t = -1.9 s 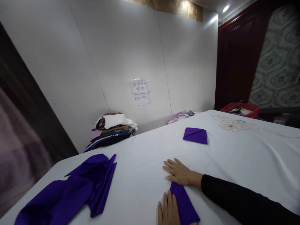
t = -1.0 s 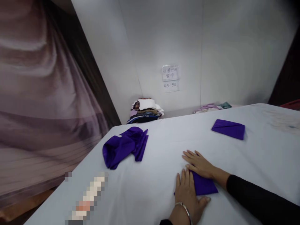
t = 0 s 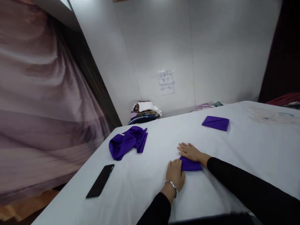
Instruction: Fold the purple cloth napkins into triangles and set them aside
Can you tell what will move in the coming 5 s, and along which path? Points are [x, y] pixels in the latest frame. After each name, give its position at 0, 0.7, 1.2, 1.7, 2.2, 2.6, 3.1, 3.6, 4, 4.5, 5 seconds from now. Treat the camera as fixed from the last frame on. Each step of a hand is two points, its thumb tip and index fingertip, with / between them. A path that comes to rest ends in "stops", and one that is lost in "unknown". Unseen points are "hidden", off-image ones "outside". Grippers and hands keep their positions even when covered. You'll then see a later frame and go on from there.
purple cloth napkin: [187, 164] [183, 167] [177, 159] [179, 155] stops
left hand: [183, 172]/[182, 160] [171, 170]/[174, 162] [168, 160]/[171, 160] [165, 157]/[164, 152] [162, 161]/[163, 158] [162, 162]/[163, 160] [160, 163]/[161, 161] [158, 164]/[160, 163] [166, 157]/[171, 151] [174, 158]/[175, 151] [176, 159]/[176, 151]
right hand: [180, 153]/[178, 148] [190, 165]/[184, 155] [190, 161]/[185, 159] [190, 156]/[190, 156] [194, 158]/[190, 156] [192, 162]/[189, 157] [193, 162]/[190, 159] [195, 162]/[192, 160] [194, 161]/[192, 161] [194, 161]/[194, 161] [198, 163]/[196, 164]

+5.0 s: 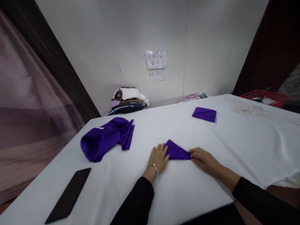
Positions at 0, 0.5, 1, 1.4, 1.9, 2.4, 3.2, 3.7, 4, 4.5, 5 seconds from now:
purple cloth napkin: [173, 151] [168, 152] [169, 152] [171, 153] [171, 153] [171, 153] [171, 153] [171, 153] [171, 153] [174, 153] [164, 157]
left hand: [168, 156]/[167, 146] [169, 157]/[169, 146] [170, 158]/[169, 148] [162, 158]/[160, 149] [152, 164]/[152, 158] [151, 163]/[154, 161] [151, 164]/[152, 164] [153, 163]/[155, 164] [155, 158]/[155, 157] [178, 155]/[173, 144] [176, 159]/[174, 144]
right hand: [193, 159]/[190, 160] [170, 156]/[164, 147] [171, 161]/[167, 147] [180, 163]/[175, 148] stops

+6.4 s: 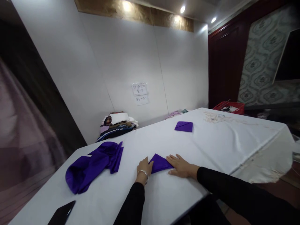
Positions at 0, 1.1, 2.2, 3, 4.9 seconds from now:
purple cloth napkin: [158, 164] [157, 157] [163, 145] [166, 128] [170, 122]
left hand: [152, 161]/[147, 157] [150, 164]/[150, 165] [163, 151]/[161, 150] [167, 147]/[164, 145] unknown
right hand: [169, 173]/[165, 158] [169, 166]/[164, 154] [168, 141]/[168, 139] [167, 129]/[168, 126] [165, 128]/[163, 125]

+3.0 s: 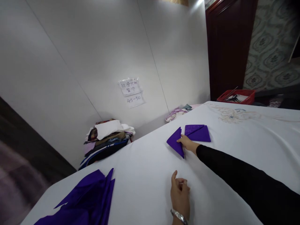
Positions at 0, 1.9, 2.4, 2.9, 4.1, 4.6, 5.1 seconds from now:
purple cloth napkin: [175, 141] [179, 130] [182, 130] [180, 131] [180, 132] stops
right hand: [176, 141]/[176, 136] [171, 139]/[169, 134] [174, 134]/[172, 133] [176, 140]/[172, 134] [178, 137]/[180, 133] [193, 196]/[183, 179] [198, 224]/[186, 207]

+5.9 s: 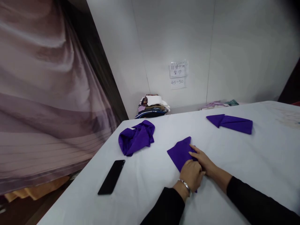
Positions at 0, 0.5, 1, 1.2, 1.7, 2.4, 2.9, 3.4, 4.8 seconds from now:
purple cloth napkin: [182, 156] [196, 151] [191, 162] [198, 149] [194, 166] [184, 139] [191, 156] [193, 159] [196, 161]
left hand: [202, 170]/[202, 171] [185, 153]/[185, 153] [171, 141]/[172, 142] [164, 132]/[162, 130] [198, 168]/[195, 162] [171, 139]/[170, 136] [166, 160]/[161, 154] [154, 157]/[154, 158] [152, 148]/[154, 147]
right hand: [190, 152]/[188, 144] [203, 145]/[198, 135] [203, 166]/[193, 155] [212, 148]/[202, 138] [215, 201]/[194, 194] [217, 161]/[209, 143] [228, 172]/[217, 174] [250, 173]/[236, 172] [221, 139]/[220, 140]

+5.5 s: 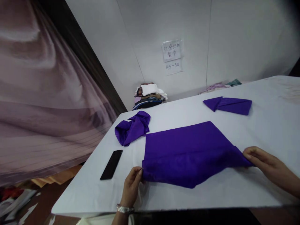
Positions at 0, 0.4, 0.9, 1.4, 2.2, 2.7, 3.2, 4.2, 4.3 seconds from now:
purple cloth napkin: [187, 154] [184, 127] [184, 117] [188, 164] [176, 96] [182, 145] [186, 151] [183, 140] [183, 140]
left hand: [142, 171]/[143, 172] [140, 109]/[138, 111] [113, 127]/[112, 126] [135, 172]/[137, 175] [105, 96]/[105, 96] unknown
right hand: [246, 156]/[245, 159] [222, 93]/[221, 93] [280, 97]/[274, 93] [249, 152]/[242, 152] [278, 38]/[271, 39] [265, 149]/[252, 148] [256, 140]/[246, 139] [208, 114]/[206, 115] [208, 114]/[206, 115]

